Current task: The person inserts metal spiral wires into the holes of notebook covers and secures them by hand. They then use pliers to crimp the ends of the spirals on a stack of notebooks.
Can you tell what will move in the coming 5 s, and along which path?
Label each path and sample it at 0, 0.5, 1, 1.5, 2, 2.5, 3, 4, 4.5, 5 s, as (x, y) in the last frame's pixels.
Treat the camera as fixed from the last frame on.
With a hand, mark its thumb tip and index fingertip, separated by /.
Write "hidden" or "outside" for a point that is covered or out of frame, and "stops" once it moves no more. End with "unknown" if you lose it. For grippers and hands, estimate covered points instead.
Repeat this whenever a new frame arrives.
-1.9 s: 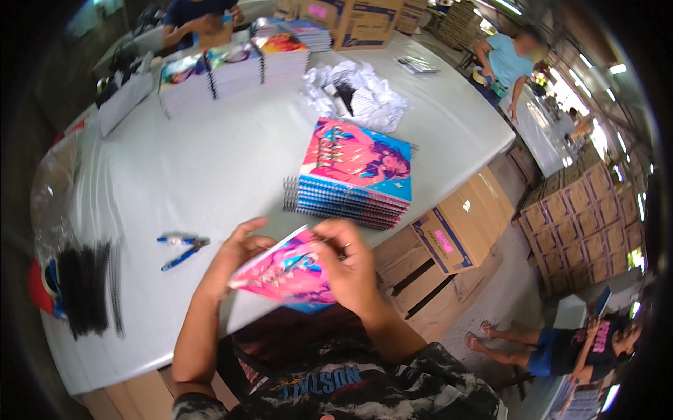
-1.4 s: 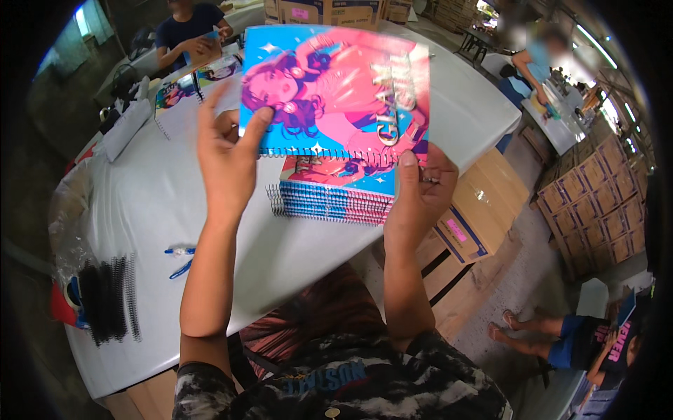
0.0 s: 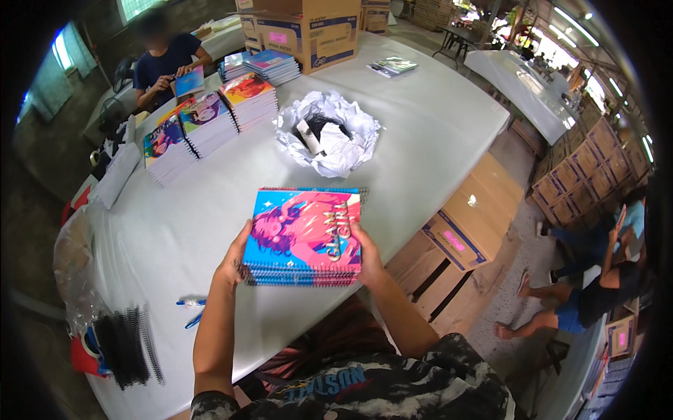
pink and blue Glam Girl spiral notebook: (305, 229) (274, 257) (257, 252) stops
stack of pink and blue spiral notebooks: (304, 248) (278, 269) (282, 274) stops
blue-handled pliers: (193, 309) (193, 309) (193, 309) (194, 308) (233, 351) (233, 350) (237, 349) (247, 339) stops
crumpled white paper nest holding wire scraps: (327, 132) (327, 132) (322, 131) (334, 156) (322, 175) stops
left hand: (250, 220)/(274, 225) (221, 249)/(246, 250) (200, 327)/(191, 329) (205, 314)/(190, 305) (235, 336)/(253, 326) (244, 341)/(251, 327) (247, 341)/(260, 325) (246, 323)/(273, 320) (245, 324)/(270, 321) (247, 326)/(274, 326)
right hand: (354, 224)/(338, 217) (324, 249)/(312, 238) (330, 173)/(327, 151) (355, 199)/(357, 191) (232, 308)/(217, 287) (243, 299)/(238, 291) (240, 305)/(235, 298) (236, 298)/(235, 297) stops

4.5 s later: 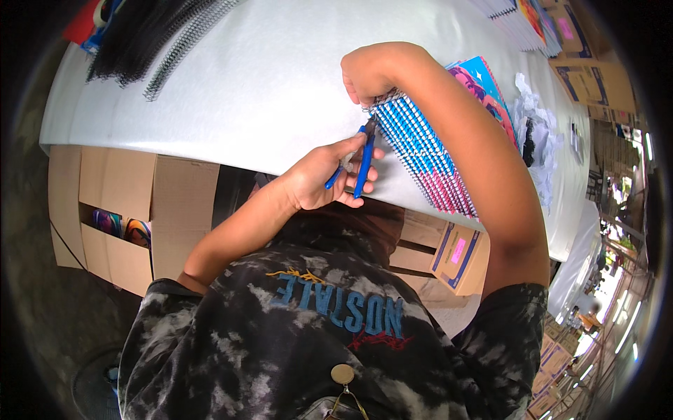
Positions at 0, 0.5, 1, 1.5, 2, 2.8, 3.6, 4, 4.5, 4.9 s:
blue-handled pliers: (357, 153) (364, 152) (366, 145) (372, 142) (376, 139) (388, 144) (403, 144) (412, 141) (416, 132) (429, 148)
bunch of black spiral wire offcuts: hidden hidden hidden hidden (393, 96) (392, 94) (396, 92) (395, 91) (391, 89) (413, 56)
left hand: (359, 133)/(382, 160) (361, 137)/(378, 167) (360, 129)/(377, 160) (360, 122)/(379, 157) (362, 120)/(380, 157) (375, 122)/(392, 158) (381, 116)/(400, 156) (387, 113)/(408, 154) (389, 100)/(415, 143) (360, 114)/(391, 159)
right hand: (374, 103)/(366, 97) (370, 103)/(366, 97) (370, 103)/(366, 95) (370, 102)/(364, 92) (378, 104)/(371, 93) (384, 93)/(377, 82) (387, 93)/(380, 80) (387, 89)/(381, 78) (384, 87)/(378, 77) (402, 46)/(395, 35)

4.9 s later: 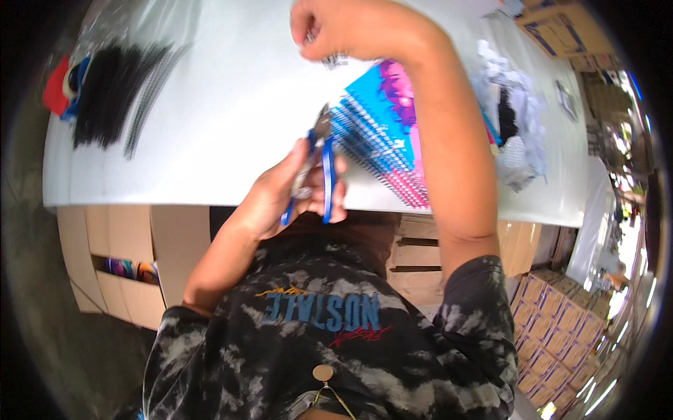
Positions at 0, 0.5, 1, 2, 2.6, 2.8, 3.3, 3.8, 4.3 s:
pink and blue Glam Girl spiral notebook: (408, 110) (408, 110) (426, 140) stops
blue-handled pliers: (317, 163) (312, 175) (328, 147) (320, 163) (320, 145) (313, 162) (316, 162) (311, 149) (309, 149)
left hand: (293, 135)/(340, 170) (294, 152)/(334, 177) (306, 114)/(354, 153) (318, 133)/(346, 166) (328, 146)/(329, 159) (309, 132)/(348, 162) (314, 144)/(328, 165) (308, 144)/(323, 168) (311, 147)/(308, 163)
right hand: (317, 55)/(311, 45) (527, 88)/(530, 86) (362, 121)/(341, 92) (365, 122)/(351, 94) (366, 120)/(351, 90) stops

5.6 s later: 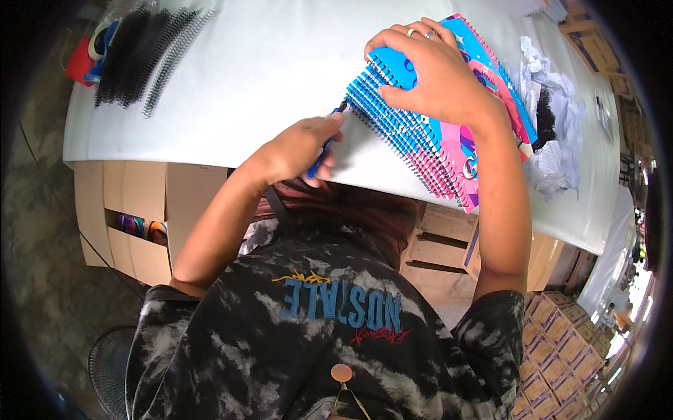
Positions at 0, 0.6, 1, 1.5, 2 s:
pink and blue Glam Girl spiral notebook: (450, 124) (448, 108) (448, 108) (459, 97) (447, 95)
stack of pink and blue spiral notebooks: (427, 134) (427, 134) (427, 134) (452, 107) (444, 106)
blue-handled pliers: (327, 136) (305, 132) (244, 90) stops
left hand: (338, 118)/(341, 142) (316, 133)/(305, 137) (308, 108)/(290, 76) (378, 110)/(356, 84) (441, 54)/(435, 42)
right hand: (390, 89)/(375, 53) (396, 65)/(398, 16) (540, 93)/(510, 92) (513, 53)/(493, 43) (502, 118)/(469, 100)

